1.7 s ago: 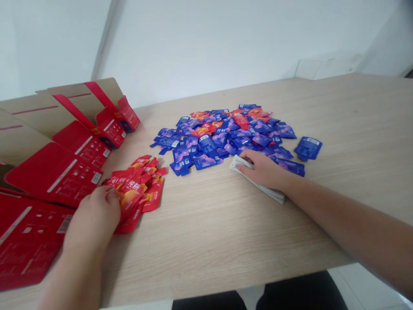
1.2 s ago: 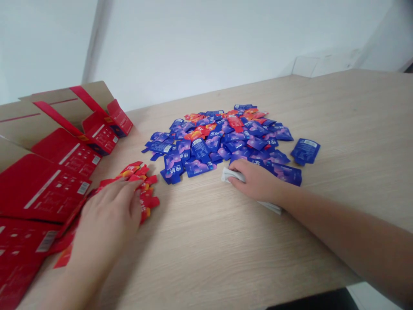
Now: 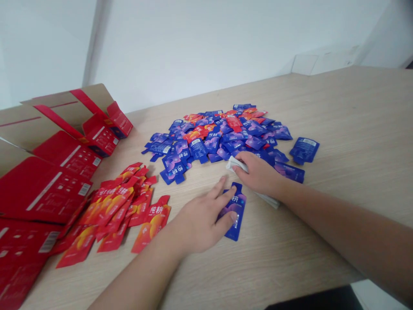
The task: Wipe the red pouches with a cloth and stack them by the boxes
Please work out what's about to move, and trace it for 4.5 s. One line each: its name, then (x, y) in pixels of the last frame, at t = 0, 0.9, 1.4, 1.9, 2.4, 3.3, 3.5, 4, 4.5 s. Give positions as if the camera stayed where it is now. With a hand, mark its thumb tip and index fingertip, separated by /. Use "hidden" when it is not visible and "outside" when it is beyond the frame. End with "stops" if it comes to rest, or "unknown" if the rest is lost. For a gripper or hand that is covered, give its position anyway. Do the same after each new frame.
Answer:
white folded cloth: (247, 179) (235, 208) (234, 185) (234, 184) (232, 192) (235, 172) stops
blue pouch: (233, 213) (225, 197) (230, 201) (229, 202) (231, 203) (234, 204) (239, 206) (242, 213) (239, 210)
left hand: (235, 217)/(235, 193) (242, 225)/(218, 181) (242, 221)/(219, 180) (237, 219)/(216, 179) (239, 225)/(217, 183) (216, 204)/(217, 200) (228, 205)/(226, 203) (243, 225)/(236, 189) (248, 232)/(244, 204)
right hand: (235, 167)/(235, 166) (232, 214)/(226, 210) (228, 189)/(228, 186) (229, 191)/(227, 186) (225, 197)/(223, 194) (229, 173)/(231, 171) (228, 174)/(230, 171) stops

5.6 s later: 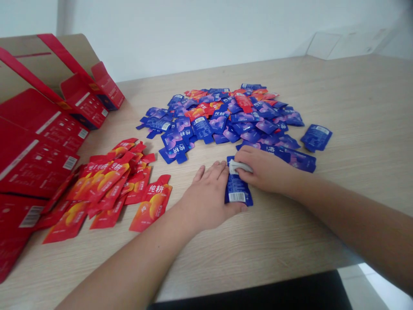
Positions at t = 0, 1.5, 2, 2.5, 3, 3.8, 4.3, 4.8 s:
white folded cloth: (243, 167) (238, 161) (248, 185) (252, 168) (248, 159) (222, 140) stops
blue pouch: (238, 184) (239, 182) (243, 183) (245, 189) (228, 174) (216, 158) (271, 166) hidden
left hand: (246, 207)/(230, 167) (249, 200)/(229, 179) (245, 199)/(228, 166) (253, 210)/(251, 185) (229, 194)/(236, 175) (212, 178)/(211, 151) (244, 192)/(242, 163) (242, 196)/(240, 176)
right hand: (237, 170)/(237, 170) (233, 163)/(233, 160) (248, 191)/(244, 188) (242, 154)/(234, 145) (251, 147)/(256, 126) (237, 129)/(239, 112) (269, 164)/(263, 167) unknown

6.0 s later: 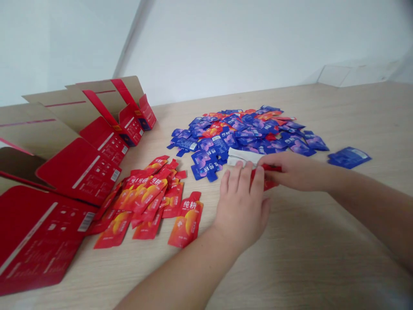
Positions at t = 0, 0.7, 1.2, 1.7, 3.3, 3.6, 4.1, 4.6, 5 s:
white folded cloth: (247, 158) (255, 166) (263, 174) (267, 172) (260, 186) stops
red pouch: (186, 222) (186, 222) (186, 222) (186, 222) (186, 222) (192, 207) (191, 224) (143, 194) (185, 205)
red pouch: (266, 177) (246, 187) (250, 196) (251, 200) (260, 211) (252, 205) stops
left hand: (266, 199)/(261, 168) (261, 209)/(261, 191) (272, 207)/(257, 189) (260, 197)/(247, 181) (274, 239)/(264, 175) (209, 233)/(197, 206) (180, 239)/(183, 221) (160, 193)/(149, 184) (255, 224)/(234, 181)
right hand: (257, 171)/(259, 176) (273, 174)/(259, 163) (264, 180)/(252, 166) (264, 178)/(259, 175) (254, 190)/(247, 186) (252, 190)/(249, 185) (254, 191)/(249, 186) stops

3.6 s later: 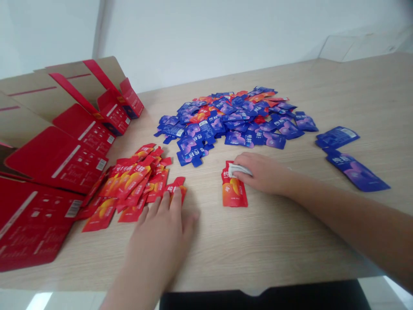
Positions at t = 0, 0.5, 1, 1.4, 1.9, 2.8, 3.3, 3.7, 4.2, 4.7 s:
white folded cloth: (241, 171) (239, 171) (239, 172) (242, 172) (237, 182) (235, 169) (235, 169) (235, 169) (237, 166) (238, 163)
red pouch: (174, 192) (172, 208) (124, 181) (154, 190) (174, 193) (183, 194) (118, 175) (125, 175) stops
left hand: (190, 215)/(180, 191) (160, 221)/(166, 206) (143, 181)/(133, 172) (232, 205)/(215, 166) (244, 202)/(227, 156) (168, 211)/(180, 192) (137, 173)/(132, 160) (171, 184)/(169, 162) (235, 195)/(236, 187) (235, 195)/(235, 178)
right hand: (234, 174)/(232, 170) (236, 175)/(233, 170) (236, 175)/(233, 171) (237, 175)/(233, 170) (236, 189)/(228, 185) (232, 174)/(229, 169) (233, 174)/(228, 169) (232, 174)/(228, 169) (236, 171)/(232, 168) (237, 170)/(231, 166)

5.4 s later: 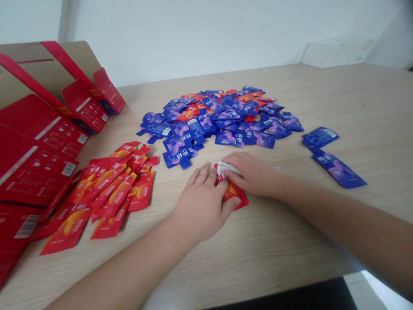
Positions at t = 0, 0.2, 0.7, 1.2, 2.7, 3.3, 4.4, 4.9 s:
white folded cloth: (229, 170) (230, 169) (231, 163) (230, 165) (223, 192) (232, 160) (229, 177) (229, 176)
red pouch: (234, 191) (233, 193) (226, 189) (224, 182) (220, 195) (223, 191) (226, 180) (224, 179)
left hand: (237, 200)/(226, 182) (233, 194)/(226, 184) (235, 214)/(238, 190) (243, 216)/(234, 199) (230, 212)/(214, 168) (228, 201)/(214, 168) (224, 201)/(219, 190) (237, 223)/(230, 196)
right hand: (227, 173)/(222, 169) (227, 173)/(222, 169) (228, 167)/(224, 162) (227, 169)/(223, 162) (222, 196)/(216, 191) (228, 164)/(224, 157) (227, 182)/(221, 180) (227, 180)/(221, 176)

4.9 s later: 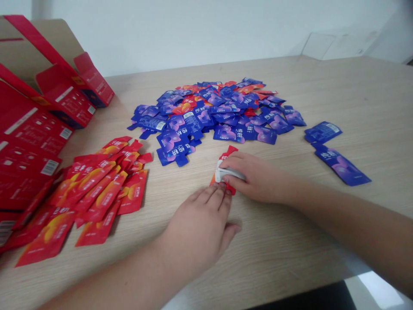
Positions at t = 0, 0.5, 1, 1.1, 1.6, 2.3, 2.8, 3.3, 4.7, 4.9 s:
white folded cloth: (229, 174) (223, 165) (235, 145) (239, 142) (243, 142) (236, 153) (234, 159) (232, 175) (232, 164) (232, 159)
red pouch: (223, 177) (223, 181) (226, 171) (229, 169) (220, 167) (231, 184) (227, 187) (227, 195) (229, 204) (224, 194)
left hand: (238, 224)/(230, 196) (242, 227)/(230, 194) (243, 216)/(231, 197) (245, 207)/(233, 184) (213, 177)/(209, 170) (233, 203)/(227, 188) (235, 208)/(220, 183) (237, 218)/(230, 184) (238, 235)/(233, 202) (232, 219)/(224, 191)
right hand: (227, 178)/(220, 174) (220, 168)/(218, 165) (230, 147)/(229, 144) (232, 143)/(231, 141) (237, 143)/(236, 137) (231, 157)/(228, 149) (230, 163)/(226, 155) (233, 185)/(219, 168) (231, 170)/(224, 162) (230, 168)/(222, 158)

